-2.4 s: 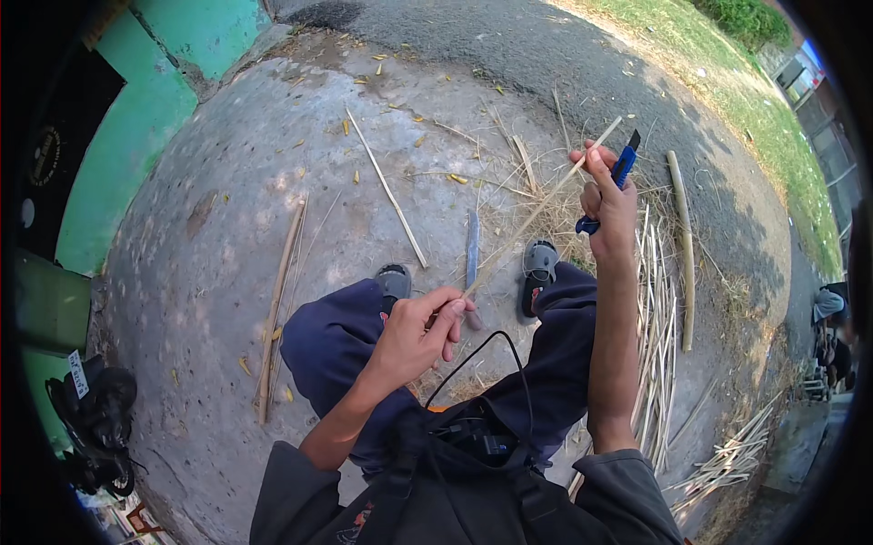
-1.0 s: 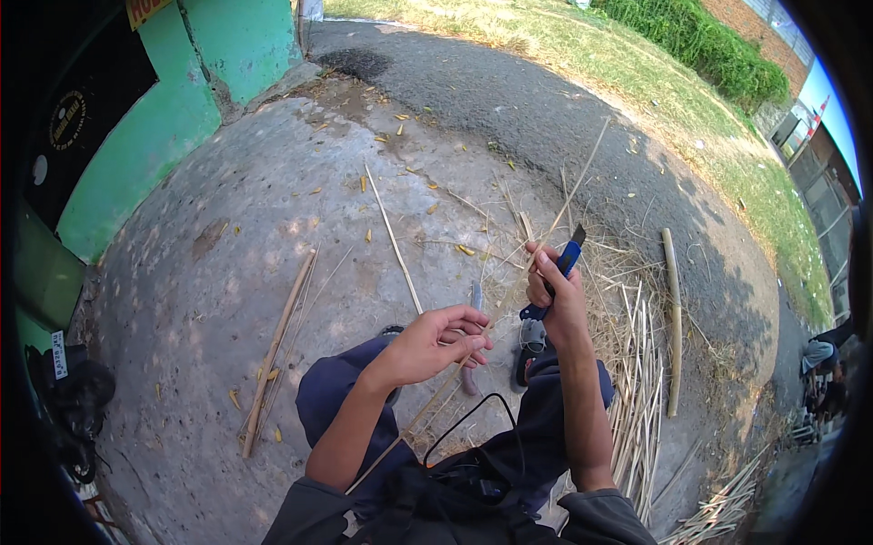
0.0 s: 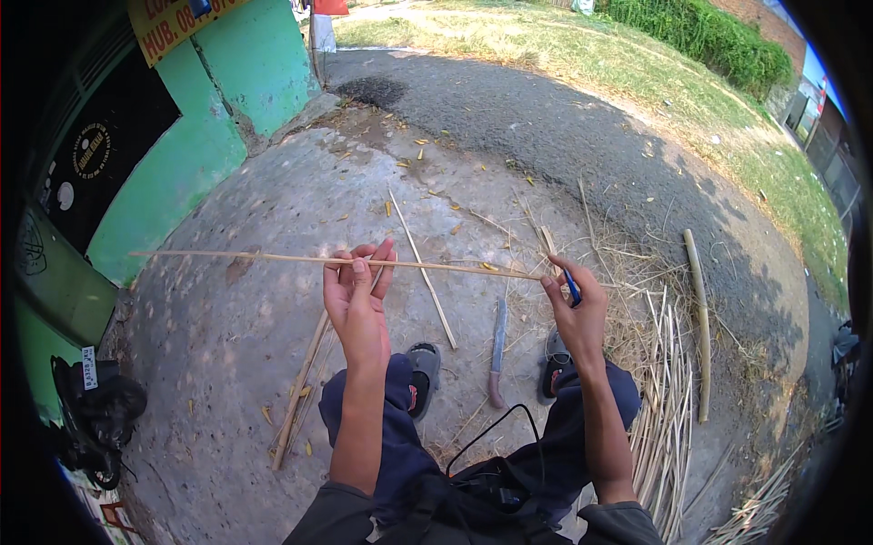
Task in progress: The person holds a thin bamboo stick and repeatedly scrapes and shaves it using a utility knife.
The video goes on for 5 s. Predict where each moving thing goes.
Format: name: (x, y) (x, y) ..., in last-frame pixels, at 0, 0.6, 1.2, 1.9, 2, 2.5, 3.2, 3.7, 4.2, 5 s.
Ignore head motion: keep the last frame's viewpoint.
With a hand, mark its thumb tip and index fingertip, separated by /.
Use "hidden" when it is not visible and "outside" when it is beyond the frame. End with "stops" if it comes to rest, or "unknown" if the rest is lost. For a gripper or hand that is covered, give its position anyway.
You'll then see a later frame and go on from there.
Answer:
thin bamboo stick: (416, 264) (488, 278) (502, 217) (578, 188) (580, 192) (569, 206) (575, 227) (585, 226) (548, 220) (563, 225)
blue utility knife: (570, 285) (619, 278) (631, 289) (537, 279) (536, 282) (519, 308) (619, 273) (585, 272) (515, 314) (567, 288)
left hand: (360, 260)/(356, 255) (428, 336)/(426, 317) (413, 301)/(406, 303) (488, 317)/(498, 322) (490, 320)/(501, 326) (490, 323)/(498, 333) (478, 361)/(486, 368) (497, 344)/(504, 345) (487, 350)/(494, 350) (500, 359)/(510, 352)
right hand: (544, 282)/(553, 260) (596, 276)/(599, 265) (608, 264)/(608, 246) (530, 289)/(526, 273) (528, 291)/(527, 274) (511, 317)/(524, 309) (613, 255)/(604, 254) (548, 273)/(548, 269) (508, 321)/(517, 306) (526, 296)/(539, 283)

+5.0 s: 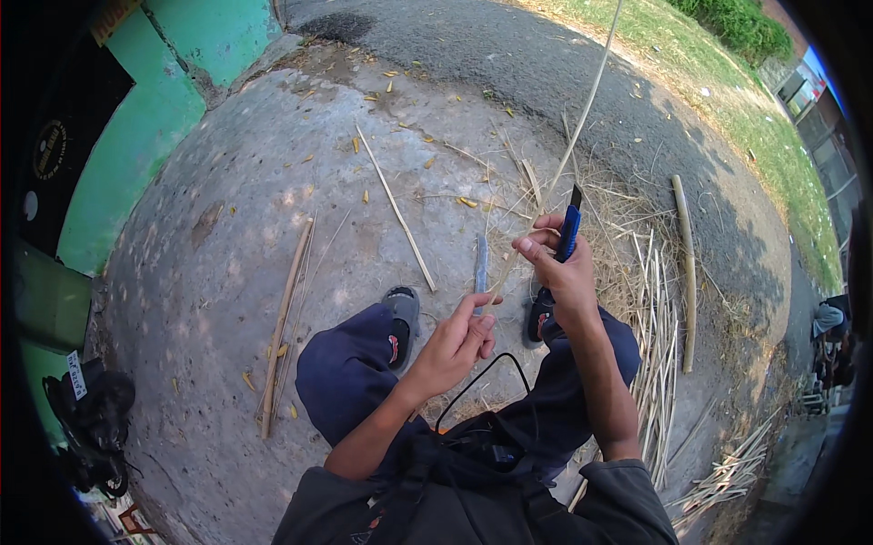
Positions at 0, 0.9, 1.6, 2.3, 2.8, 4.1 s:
thin bamboo stick: (565, 161) (595, 216) (436, 235) (348, 220) (341, 220) (360, 321)
blue utility knife: (569, 234) (632, 229) (518, 250) (476, 300) (473, 301) (542, 243)
left hand: (492, 316)/(502, 307) (493, 330)/(506, 317) (443, 274)/(452, 257) (388, 260)/(383, 246) (389, 260)/(380, 245) (422, 289)/(421, 275)
right hand: (521, 243)/(535, 226) (601, 212)/(609, 196) (480, 263)/(480, 243) (445, 342)/(442, 321) (445, 341)/(447, 322) (516, 245)/(511, 238)

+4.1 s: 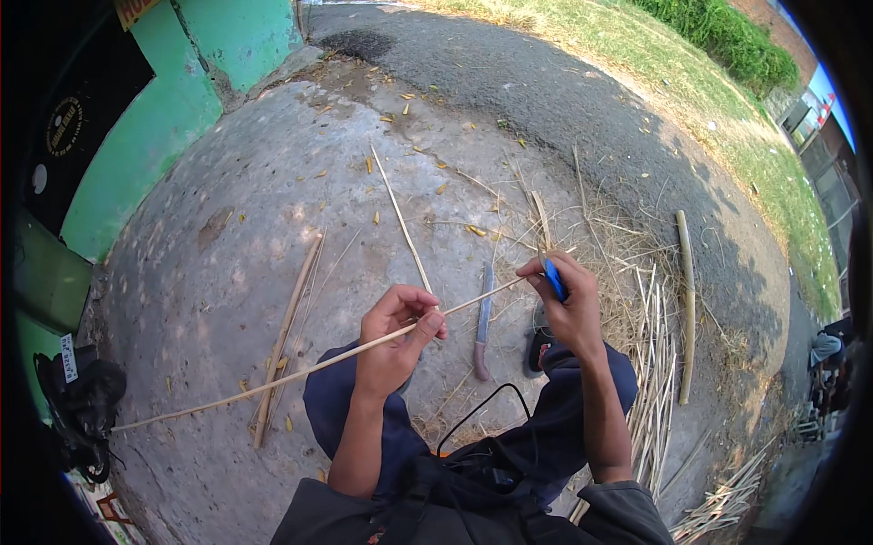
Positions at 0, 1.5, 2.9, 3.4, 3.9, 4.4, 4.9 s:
thin bamboo stick: (375, 343) (441, 359) (310, 259) (305, 248) (330, 258) (247, 119) (555, 77)
blue utility knife: (554, 278) (495, 306) (586, 285) (539, 317) (534, 319) (518, 322) (588, 247)
left hand: (439, 317)/(438, 303) (445, 324)/(454, 354) (377, 271)/(398, 281) (347, 269)/(374, 265) (347, 269)/(373, 274) (384, 275)/(400, 283) (456, 357)/(451, 361)
right hand: (529, 279)/(525, 272) (479, 316)/(501, 313) (561, 308)/(560, 300) (515, 339)/(506, 331) (508, 339)/(502, 333) (495, 338)/(492, 324) (542, 245)/(522, 208)

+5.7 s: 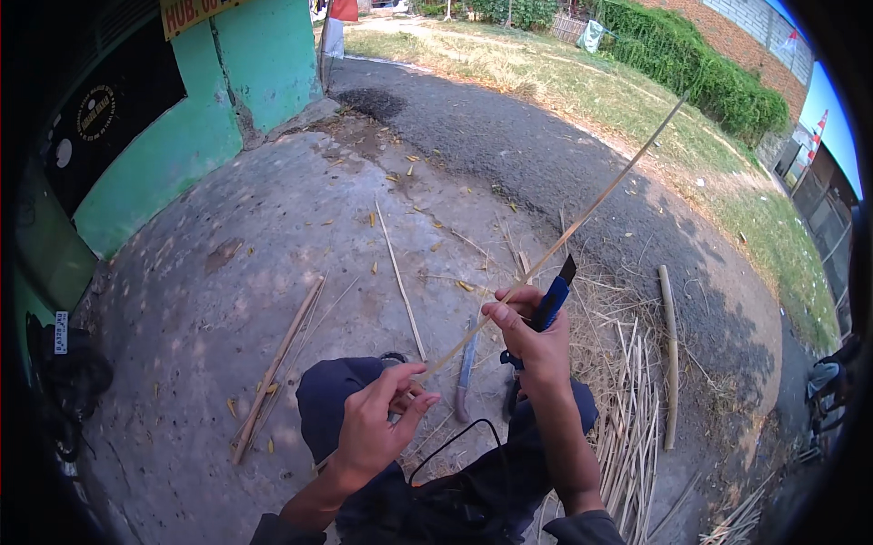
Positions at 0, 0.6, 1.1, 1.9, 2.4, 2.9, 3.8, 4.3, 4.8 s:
thin bamboo stick: (552, 249) (486, 313) (520, 313) (506, 271) (505, 251) (511, 263) (515, 269) stops
blue utility knife: (548, 307) (553, 305) (465, 386) (470, 395) (462, 391) (464, 403) (470, 395) (471, 391) (464, 412)
left hand: (434, 397)/(418, 369) (412, 390)/(419, 392) (431, 395)/(430, 389) (439, 406)/(446, 415) (430, 406)/(437, 415) (430, 413)/(438, 416) (433, 420)/(438, 432) stops
right hand: (493, 309)/(497, 295) (515, 304)/(521, 282) (453, 396)/(462, 376) (459, 403)/(470, 381) (450, 400)/(465, 380) (454, 411)/(467, 391) (456, 406)/(472, 386) (462, 395)/(479, 376) (452, 424)/(465, 402)

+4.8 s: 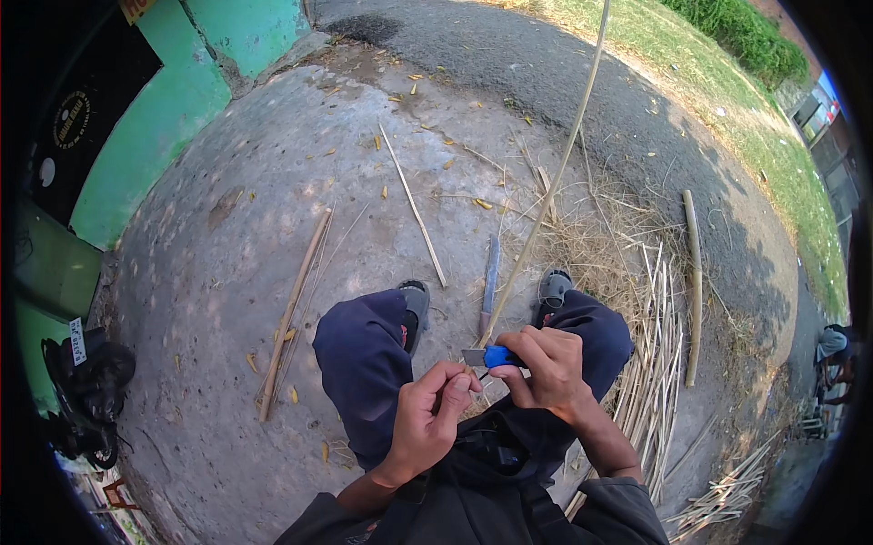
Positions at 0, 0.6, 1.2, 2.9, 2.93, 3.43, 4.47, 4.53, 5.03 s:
thin bamboo stick: (552, 187) (537, 183) (552, 185) (571, 181) (570, 181) (596, 188) (567, 186) (572, 185) (579, 189)
blue utility knife: (499, 357) (495, 350) (495, 365) (515, 338) (515, 337) (576, 268) (547, 305) (547, 305) (617, 283)
left hand: (465, 375)/(471, 389) (459, 373)/(466, 387) (464, 378)/(471, 383) (466, 378)/(466, 378) (466, 378)/(466, 377) (472, 389)/(475, 390) (460, 371)/(462, 372) stops
right hand: (486, 372)/(500, 346) (482, 365)/(502, 339) (485, 376)/(501, 349) (487, 353)/(512, 326) (488, 348)/(515, 322) (557, 268)/(574, 260) (496, 329)/(498, 317) (498, 326)/(501, 319) (594, 262)/(587, 261)

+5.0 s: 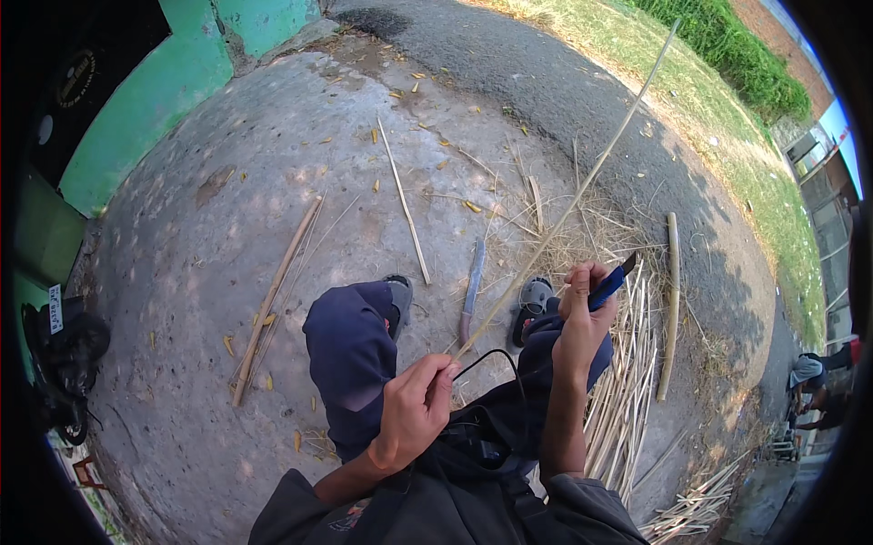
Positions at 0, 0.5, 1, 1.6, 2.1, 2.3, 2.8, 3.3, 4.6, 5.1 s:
thin bamboo stick: (577, 199) (572, 189) (559, 179) (588, 207) (573, 190) (577, 187) (580, 197) (577, 245) (574, 269) (577, 270)
blue utility knife: (604, 289) (538, 321) (616, 280) (551, 285) (495, 337) (490, 344) (519, 320) (605, 239) (631, 270) (642, 263)
left hand: (451, 368)/(451, 367) (451, 365)/(450, 362) (442, 367)/(441, 366) (450, 361)/(451, 362) (456, 350)/(464, 357) (457, 354)/(463, 359) (455, 369)/(460, 369) (432, 393)/(438, 394) (440, 371)/(446, 375) (441, 368)/(445, 370)
right hand: (584, 268)/(577, 267) (490, 323)/(490, 316) (599, 260)/(590, 264) (506, 286)/(500, 277) (476, 347)/(490, 327) (472, 352)/(490, 336) (500, 324)/(519, 317) (587, 234)/(594, 240) (597, 254)/(589, 243) (608, 243)/(602, 235)

